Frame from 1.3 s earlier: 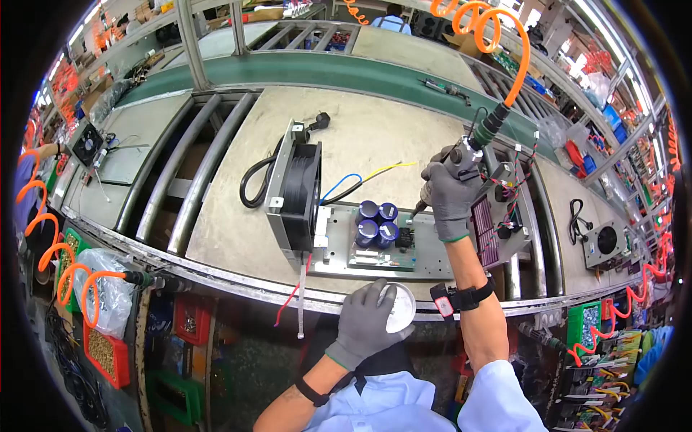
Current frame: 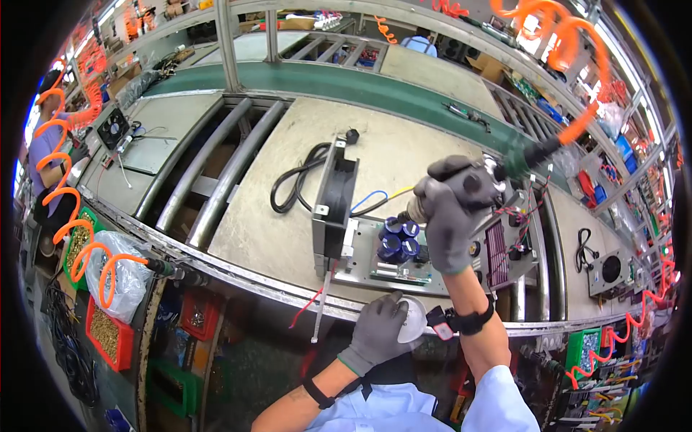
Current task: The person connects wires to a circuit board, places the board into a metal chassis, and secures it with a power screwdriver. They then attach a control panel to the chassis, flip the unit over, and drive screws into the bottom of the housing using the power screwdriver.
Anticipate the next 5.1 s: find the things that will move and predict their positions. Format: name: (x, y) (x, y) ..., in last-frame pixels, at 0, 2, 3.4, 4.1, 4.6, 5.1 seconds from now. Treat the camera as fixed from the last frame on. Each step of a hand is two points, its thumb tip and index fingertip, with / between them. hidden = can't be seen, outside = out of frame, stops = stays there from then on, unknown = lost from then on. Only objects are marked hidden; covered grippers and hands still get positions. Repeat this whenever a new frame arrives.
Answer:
grey pneumatic screwdriver: (474, 184) (461, 62) (458, 67) stops
small round white dish: (410, 321) hidden (115, 379) stops
dark brown wire: (404, 192) (404, 192) hidden (374, 268) (372, 271) (368, 290)
yellow wire: (400, 192) (400, 192) (413, 249) (380, 270) (379, 223) (390, 219)
left hand: (418, 337)/(406, 304) (417, 342)/(408, 299) (121, 378)/(102, 380) (380, 283)/(386, 292) (375, 298)/(373, 305) (375, 316)/(374, 325)
right hand: (430, 182)/(446, 164) (446, 65)/(452, 69) (387, 233)/(393, 243) (378, 251)/(382, 258) (383, 218)/(384, 210) (379, 214)/(381, 209)

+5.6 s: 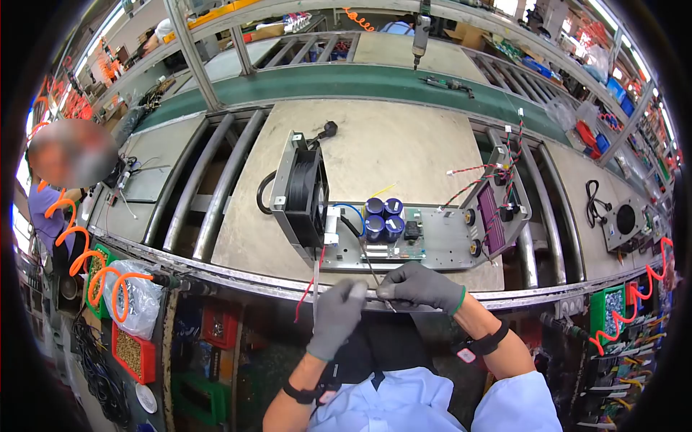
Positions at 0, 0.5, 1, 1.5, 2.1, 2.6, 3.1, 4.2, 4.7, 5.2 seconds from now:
dark brown wire: (372, 272) (372, 262) (377, 266) (397, 248) (389, 247) (385, 250) (384, 245) (388, 246) (390, 248) (388, 252)
left hand: (366, 285)/(367, 292) (382, 268)/(378, 280) (382, 268)/(374, 283) (379, 261)/(379, 245) (372, 248)/(367, 242) (367, 247)/(363, 242) (362, 246)/(357, 241) stops
right hand: (378, 292)/(386, 303) (384, 301)/(393, 309) (386, 309)/(394, 312) (419, 262)/(412, 253) (403, 256)/(397, 250) (401, 255)/(392, 249) (393, 250)/(392, 239) (387, 253)/(386, 246) (388, 254)/(385, 246) (383, 256)/(383, 251)

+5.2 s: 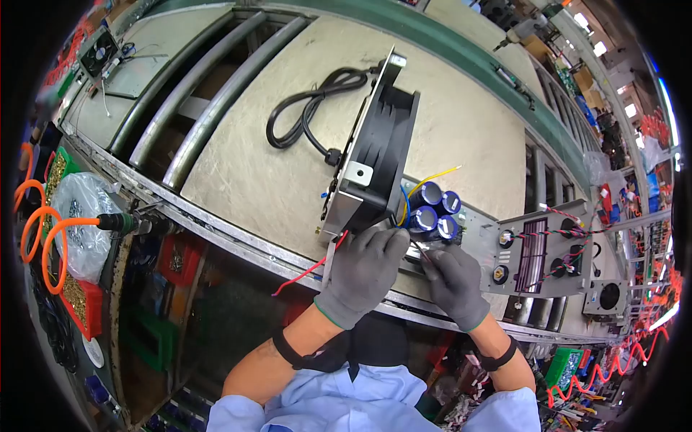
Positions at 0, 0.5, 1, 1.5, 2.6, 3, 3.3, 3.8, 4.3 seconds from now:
dark brown wire: (417, 247) (421, 247) (424, 262) (416, 242) hidden hidden hidden hidden hidden
yellow wire: (427, 179) (427, 179) (427, 179) (427, 179) (394, 177) (384, 171) hidden hidden hidden
left hand: (402, 247)/(401, 235) (404, 248)/(403, 237) (397, 265)/(405, 244) (399, 245)/(402, 232) (367, 244)/(374, 224) (377, 241)/(377, 224) (378, 241)/(378, 222) (382, 246)/(386, 225) (387, 246)/(387, 235)
right hand: (424, 262)/(429, 258) (428, 260)/(432, 259) (430, 279)/(437, 266) (432, 247)/(439, 244) (430, 176)/(423, 164) (411, 153)/(410, 148) (386, 177)/(381, 167) (384, 190)/(384, 180) (378, 184)/(380, 162)

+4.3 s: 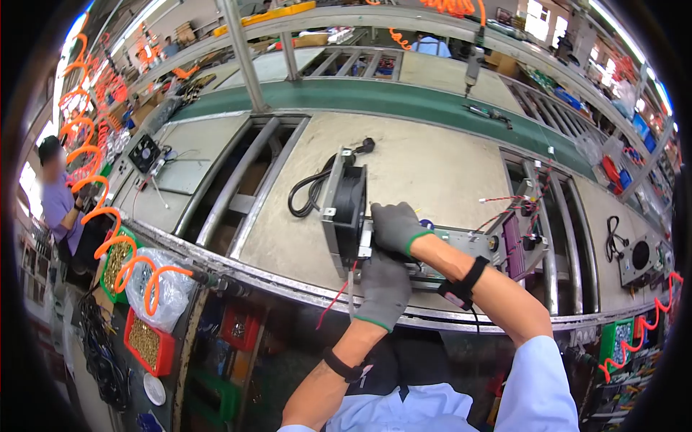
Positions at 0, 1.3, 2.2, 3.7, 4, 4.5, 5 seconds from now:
white sleeved wire: (351, 292) (351, 292) (354, 303) (422, 229) (418, 229) (409, 222) (382, 290)
left hand: (396, 272)/(395, 265) (395, 276)/(393, 267) (344, 304)/(344, 292) (410, 261)/(402, 237) (405, 262)/(398, 242) (390, 256)/(383, 235) (392, 273)/(389, 257)
right hand: (380, 231)/(380, 216) (383, 242)/(372, 218) (374, 298)/(375, 285) (451, 269)/(447, 264) (446, 269)/(440, 262) (433, 270)/(432, 262) (429, 282)/(425, 269)

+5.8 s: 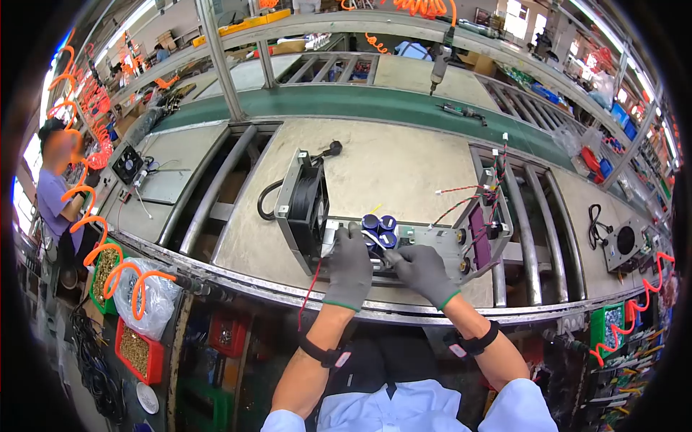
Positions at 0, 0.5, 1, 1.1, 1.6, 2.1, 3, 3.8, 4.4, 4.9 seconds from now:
white sleeved wire: (371, 238) (363, 221) (351, 229) (353, 229) hidden hidden (377, 257) (377, 257) (377, 257) hidden
red wire: (308, 293) (308, 293) (308, 293) (308, 293) (308, 293) (308, 293) (366, 286) (379, 248) (375, 248) (387, 246)
left hand: (356, 250)/(352, 227) (332, 282)/(329, 265) (344, 279)/(339, 249) (346, 275)/(342, 245) (355, 256)/(348, 236) (354, 258)/(346, 248) (371, 283)/(371, 290) (381, 285)/(381, 274) (383, 284)/(382, 275) (382, 290)/(384, 281)
right hand: (388, 254)/(394, 265) (394, 270)/(394, 263) (382, 253)/(372, 240) (385, 256)/(372, 242) (385, 261)/(380, 254) (389, 261)/(395, 261) (403, 324)/(400, 326) (422, 250)/(423, 245) (417, 251)/(420, 251) (445, 315)/(448, 309)

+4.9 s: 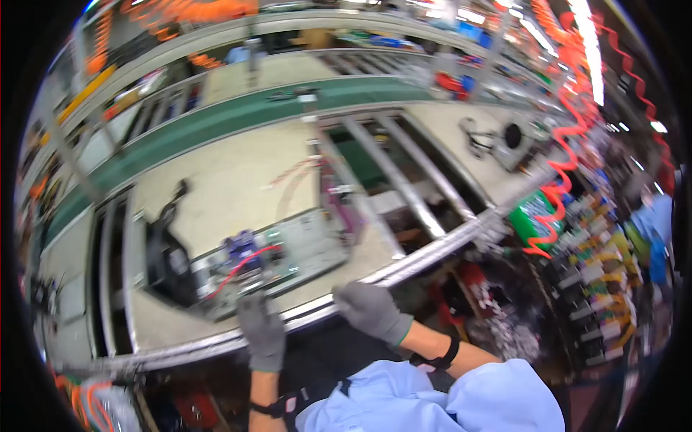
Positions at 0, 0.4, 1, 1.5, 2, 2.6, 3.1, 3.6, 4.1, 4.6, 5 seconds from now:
black cable with white connectors: hidden hidden hidden (510, 287) (555, 283) (255, 88) (319, 164) (328, 171) (333, 173) (344, 167) (336, 172)
left hand: (268, 304)/(265, 295) (267, 305)/(262, 293) (255, 303)/(244, 293) (261, 302)/(255, 293) (268, 308)/(263, 294) (276, 302)/(271, 291) stops
right hand: (338, 298)/(338, 291) (469, 316)/(468, 314) (484, 299)/(497, 295) (507, 291)/(509, 289) (554, 280)/(558, 278) (244, 169)/(248, 167) (277, 233)/(283, 232) (276, 239)/(280, 237) (278, 240)/(282, 237) (278, 242)/(280, 238) (276, 247)/(276, 244)

